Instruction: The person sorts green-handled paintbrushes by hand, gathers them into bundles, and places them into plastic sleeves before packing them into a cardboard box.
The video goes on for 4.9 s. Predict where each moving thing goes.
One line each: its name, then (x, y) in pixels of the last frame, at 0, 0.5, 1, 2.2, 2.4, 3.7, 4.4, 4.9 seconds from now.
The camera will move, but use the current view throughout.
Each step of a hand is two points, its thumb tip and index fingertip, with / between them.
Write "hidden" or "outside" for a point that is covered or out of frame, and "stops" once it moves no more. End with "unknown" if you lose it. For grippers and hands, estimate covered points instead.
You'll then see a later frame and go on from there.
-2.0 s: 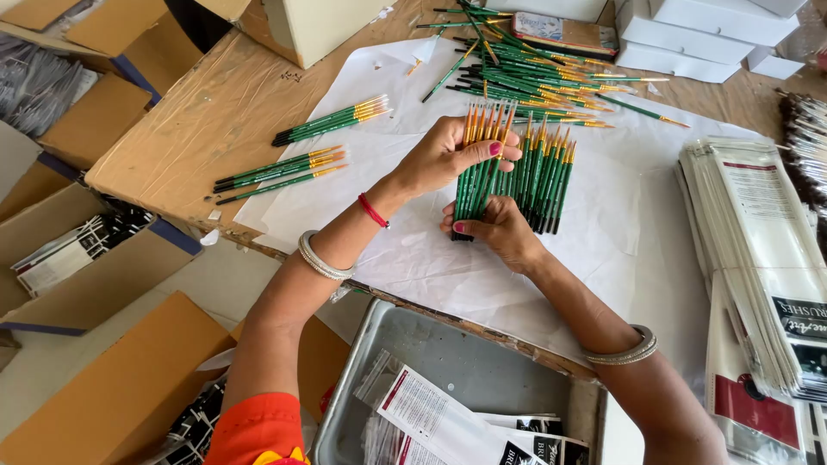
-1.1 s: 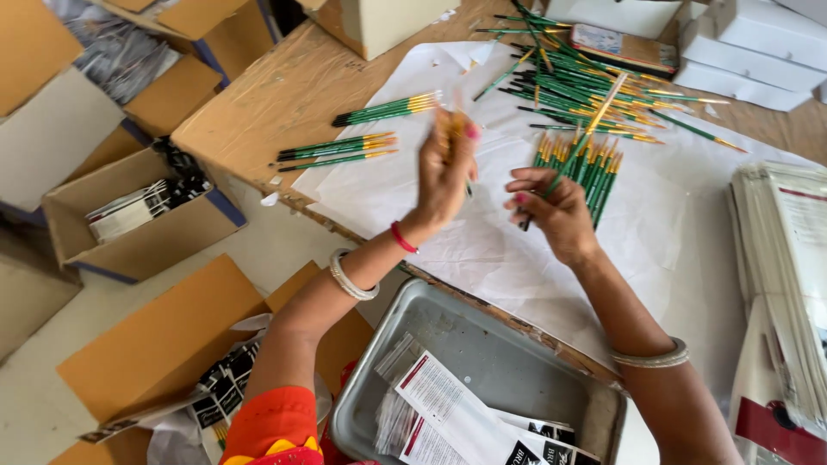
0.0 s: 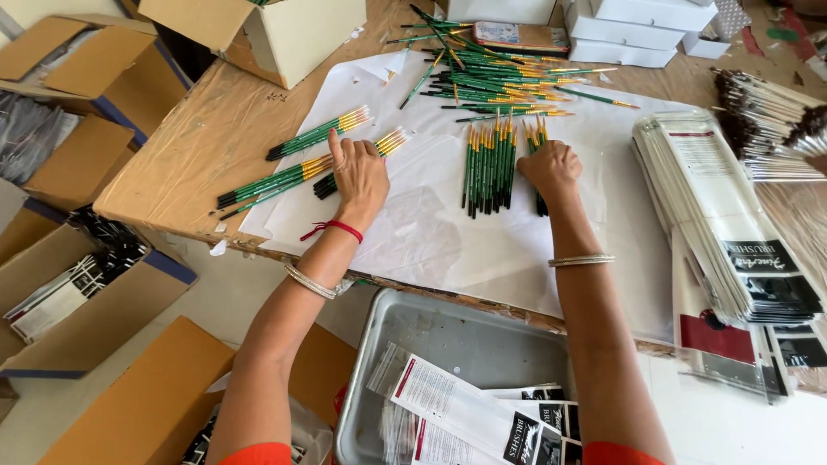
small bundle of green paintbrushes: (362, 163) (358, 163) (375, 146) stops
handful of green paintbrushes: (539, 161) (638, 227) (572, 224) (580, 221) (579, 217) (582, 218) (588, 219) (593, 217)
left hand: (382, 157)/(361, 141) (413, 143)/(404, 126) (581, 227)/(589, 212) (583, 220)/(589, 204) (582, 212)/(586, 199) (595, 216)/(599, 199) (584, 207)/(596, 196) (591, 211)/(592, 198)
right hand: (530, 164)/(548, 160) (590, 220)/(589, 213) (532, 260)/(525, 245) (534, 257)/(528, 246) (532, 257)/(526, 243) (532, 250)/(529, 236) stops

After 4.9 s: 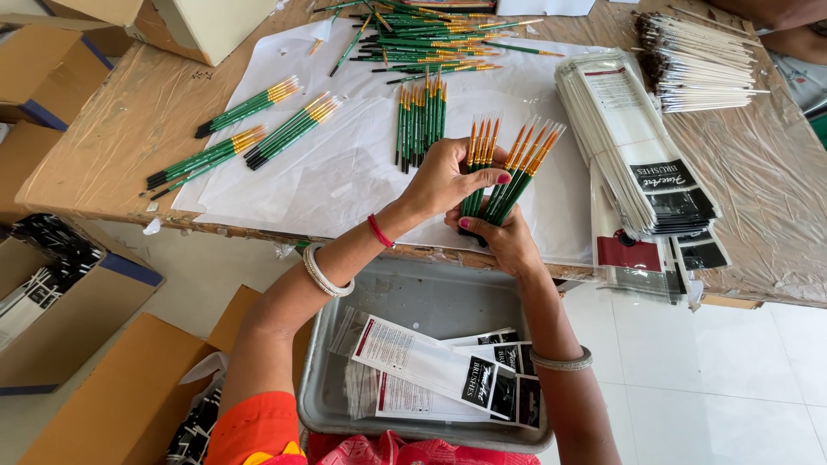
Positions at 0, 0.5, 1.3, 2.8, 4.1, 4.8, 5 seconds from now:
handful of green paintbrushes: (516, 182) (525, 192) (518, 167) (481, 184) (516, 167) (491, 117) hidden
small bundle of green paintbrushes: (477, 172) (429, 164) (263, 189) (248, 202) stops
left hand: (505, 174)/(507, 162) (462, 163)/(456, 177) (295, 208)/(260, 178) (493, 163)/(501, 157) (421, 4)/(443, 6) (406, 114)/(411, 110) (404, 117)/(400, 105)
right hand: (462, 222)/(457, 211) (472, 216)/(461, 198) (516, 193)/(490, 196) (451, 225)/(447, 224) (498, 201)/(486, 203) (471, 137)/(501, 140) (416, 126)/(471, 118)

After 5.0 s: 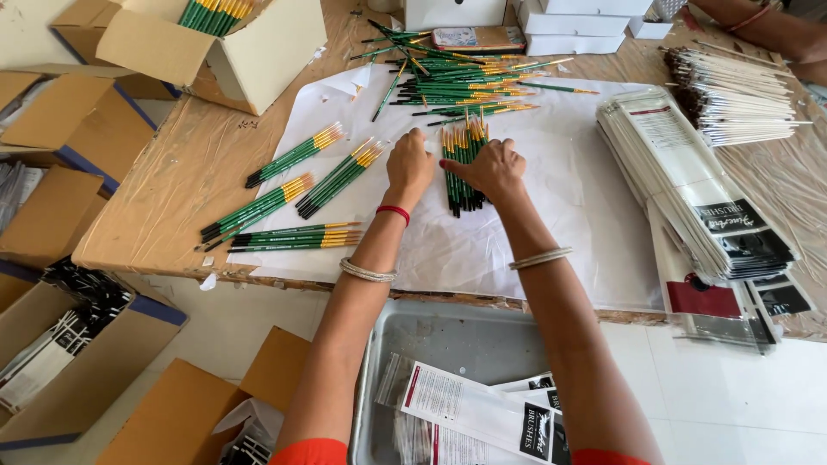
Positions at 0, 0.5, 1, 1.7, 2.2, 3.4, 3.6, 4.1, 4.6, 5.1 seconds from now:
large bunch of green paintbrushes: (465, 168) (498, 159) (575, 245) (536, 214) (539, 211) (573, 249) (581, 258) (562, 255) (558, 251) (550, 257)
small bundle of green paintbrushes: hidden hidden hidden hidden hidden (510, 234) (508, 242) (495, 243) (489, 237) (460, 212)
left hand: (424, 150)/(420, 138) (427, 157)/(423, 142) (500, 168)/(508, 180) (520, 217)/(525, 203) (517, 212)/(524, 198) (514, 219)/(518, 206) (508, 221)/(516, 210) (500, 225)/(503, 213) (496, 226)/(499, 216) (451, 214)/(456, 213)
right hand: (437, 159)/(491, 150) (500, 162)/(505, 160) (524, 250)/(524, 239) (493, 259)/(494, 239) (493, 259)/(494, 237) (499, 263)/(495, 246) (500, 261)/(502, 245) (487, 261)/(490, 245) (489, 258)/(488, 243) (496, 264)/(493, 245)

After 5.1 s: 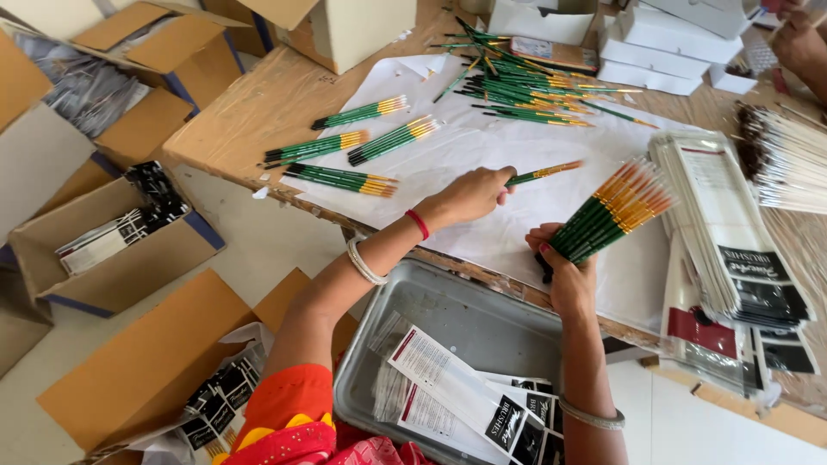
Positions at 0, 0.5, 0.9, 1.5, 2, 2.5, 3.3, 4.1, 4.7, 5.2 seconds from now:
large bunch of green paintbrushes: (605, 220) (586, 224) (574, 219) (578, 214) (586, 213) (578, 217) (601, 227) (603, 242) (601, 233) (600, 232)
small bundle of green paintbrushes: (523, 178) (458, 158) (464, 155) stops
single green paintbrush: hidden hidden hidden (548, 197) (528, 167) (529, 179) (549, 183) hidden hidden hidden
left hand: (510, 190)/(514, 191) (509, 167)/(500, 143) (571, 212)/(570, 207) (557, 193)/(564, 183) (544, 168)/(551, 162) (557, 208)/(556, 200) (531, 178)/(541, 177) (593, 209)/(603, 206) (587, 215)/(597, 203) (586, 212)/(599, 206)
right hand: (540, 247)/(542, 228) (534, 247)/(531, 229) (519, 253)/(520, 235) (525, 247)/(525, 226) (525, 247)/(525, 227) (524, 251)/(525, 230) (547, 240)/(543, 233) (538, 244)/(539, 230) (531, 247)/(533, 234) (529, 248)/(529, 237)

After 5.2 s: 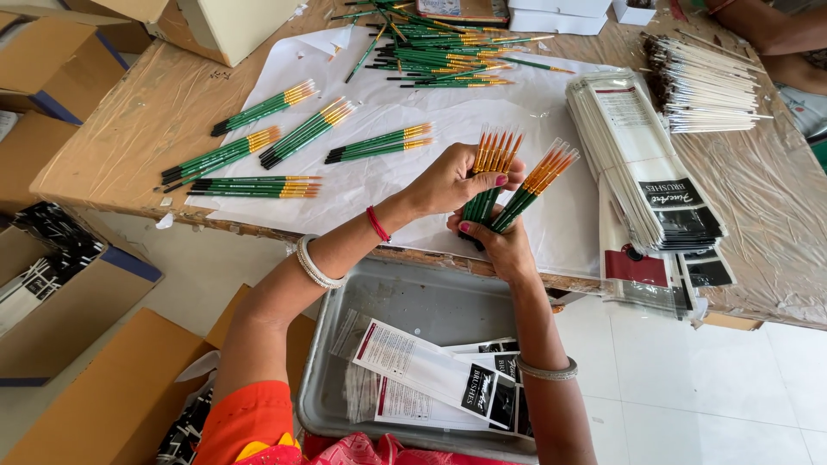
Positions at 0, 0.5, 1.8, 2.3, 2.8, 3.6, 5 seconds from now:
large bunch of green paintbrushes: (526, 194) (527, 193) (552, 179) (532, 165) (510, 175) (486, 184) (483, 183)
small bundle of green paintbrushes: (486, 185) (487, 180) (424, 193) (369, 189) (361, 185) stops
left hand: (505, 179)/(517, 170) (495, 163)/(498, 162) (449, 174)/(434, 195) (411, 197)/(382, 173) (408, 194)/(382, 169) (497, 165)/(502, 161) (486, 167)/(491, 158)
right hand: (462, 225)/(460, 214) (462, 222)/(459, 206) (502, 196)/(488, 202) (515, 192)/(496, 202) (477, 210)/(469, 208) (457, 216)/(450, 210) (453, 217)/(448, 210)

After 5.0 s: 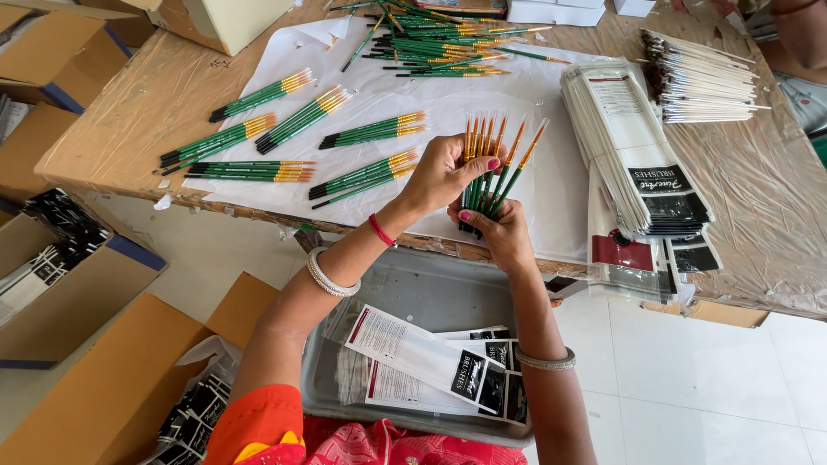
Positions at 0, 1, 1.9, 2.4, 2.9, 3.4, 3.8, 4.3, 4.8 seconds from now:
large bunch of green paintbrushes: (492, 178) (480, 179) (492, 180) (485, 184) (496, 179) (499, 178) (494, 174) (520, 180) (513, 164)
small bundle of green paintbrushes: hidden hidden hidden hidden hidden (488, 172) (483, 167) (449, 138) (419, 143)
left hand: (495, 162)/(500, 154) (483, 174)/(491, 169) (474, 177)/(473, 173) (424, 60)/(435, 62) (489, 35)/(500, 25) (513, 174)/(514, 164) (504, 162)/(516, 158) (471, 134)/(478, 144) (437, 159)/(421, 186)
right hand: (462, 212)/(458, 204) (471, 213)/(458, 213) (463, 217)/(455, 206) (461, 220)/(454, 217) (467, 215)/(459, 212) (469, 214)/(460, 210) (472, 208)/(464, 204) (467, 205)/(458, 197) (509, 179)/(506, 161)

